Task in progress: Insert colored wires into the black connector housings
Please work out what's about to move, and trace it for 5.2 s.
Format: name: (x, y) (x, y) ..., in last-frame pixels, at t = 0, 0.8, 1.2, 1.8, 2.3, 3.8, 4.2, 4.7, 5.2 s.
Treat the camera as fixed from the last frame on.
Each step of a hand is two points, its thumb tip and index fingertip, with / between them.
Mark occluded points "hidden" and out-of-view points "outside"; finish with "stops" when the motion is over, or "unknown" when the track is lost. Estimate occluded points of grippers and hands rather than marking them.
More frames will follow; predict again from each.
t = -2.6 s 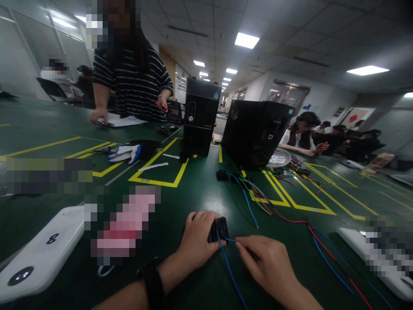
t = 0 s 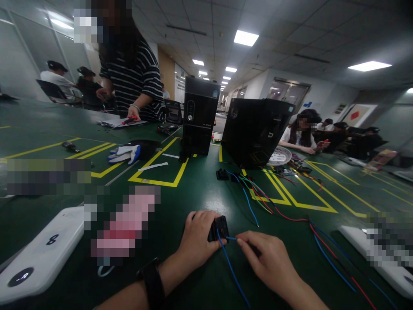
blue wire: (234, 239) (229, 244) (231, 241) (230, 245) (233, 249) (225, 249) (226, 248) (305, 219) (248, 182)
right hand: (242, 241)/(236, 244) (236, 248)/(230, 252) (237, 246)/(230, 248) (238, 253)/(229, 253) (234, 253)/(230, 256) (229, 260)/(228, 272) (233, 258)/(225, 256) (301, 230)/(304, 219) (248, 180)/(245, 178)

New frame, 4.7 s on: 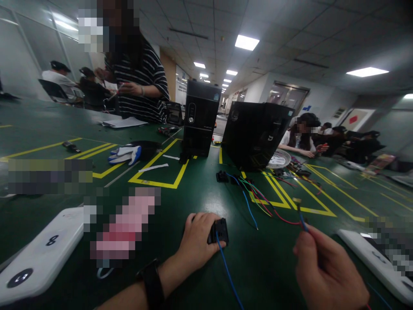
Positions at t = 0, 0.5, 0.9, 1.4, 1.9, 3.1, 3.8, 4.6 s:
blue wire: (303, 223) (247, 185) (249, 206) (249, 207) (248, 206) (248, 201) stops
blue wire: (228, 272) (228, 272) (228, 272) (228, 272) (228, 272) (226, 258) (232, 236) (221, 248)
right hand: (300, 234)/(303, 222) (248, 183)/(245, 181) (229, 176)/(231, 175) (227, 178)/(228, 173) (225, 178)/(226, 174) (220, 264)/(224, 252) (235, 240)/(228, 236) (224, 254)/(217, 252)

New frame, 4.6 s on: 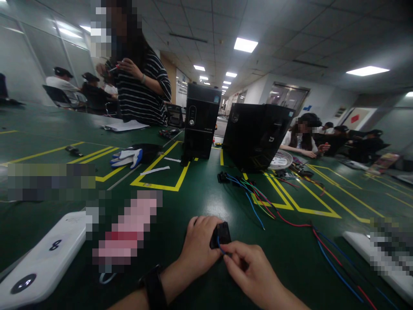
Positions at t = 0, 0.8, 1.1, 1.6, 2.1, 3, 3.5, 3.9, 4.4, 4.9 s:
blue wire: (224, 252) (230, 249) (223, 251) (234, 240) (230, 249) (234, 240) (225, 251) (236, 240) (234, 246) (224, 253)
left hand: (220, 243)/(224, 230) (224, 247)/(224, 229) (221, 243)/(225, 230) (227, 249)/(226, 229) (226, 248)/(226, 229) (228, 250)/(227, 229) (225, 246)/(227, 230) (229, 253)/(228, 230) (229, 253)/(227, 230) (226, 248)/(228, 231)
right hand: (227, 258)/(221, 256) (233, 249)/(226, 247) (226, 259)/(221, 259) (241, 244)/(234, 244) (234, 250)/(227, 247) (239, 244)/(232, 243) (229, 258)/(227, 264) (243, 245)/(236, 246) (239, 249)/(233, 250) (229, 260)/(227, 267)

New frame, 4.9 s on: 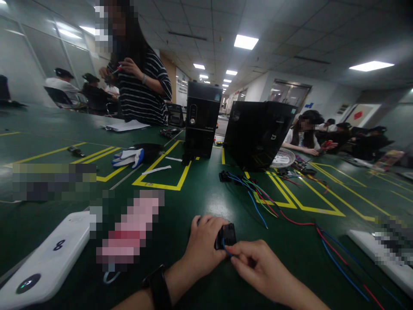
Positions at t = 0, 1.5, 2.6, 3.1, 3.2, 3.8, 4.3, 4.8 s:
blue wire: (228, 252) (240, 240) (239, 244) (238, 243) (234, 249) (241, 240) (237, 245) (232, 251)
right hand: (233, 259)/(230, 267) (246, 245)/(239, 246) (244, 247)/(237, 250) (244, 247)/(237, 249) (240, 252)/(234, 255) (248, 243)/(240, 244) (244, 247)/(235, 246) (239, 258)/(231, 258)

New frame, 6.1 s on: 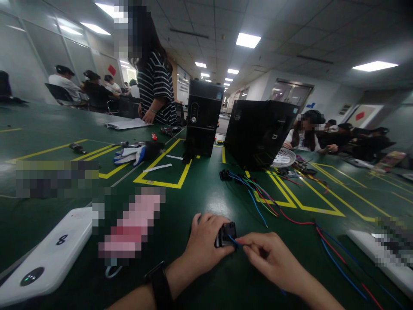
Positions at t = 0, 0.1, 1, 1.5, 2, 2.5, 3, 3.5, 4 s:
blue wire: (237, 244) (242, 238) (238, 244) (240, 236) (239, 239) (237, 243) (242, 232) (237, 245) (242, 232)
right hand: (244, 248)/(237, 249) (248, 242)/(240, 243) (242, 249)/(236, 249) (243, 239)/(237, 241) (243, 241)/(236, 242) (241, 244)/(234, 244) (246, 233)/(239, 235) (239, 247)/(233, 246) (246, 235)/(242, 236)

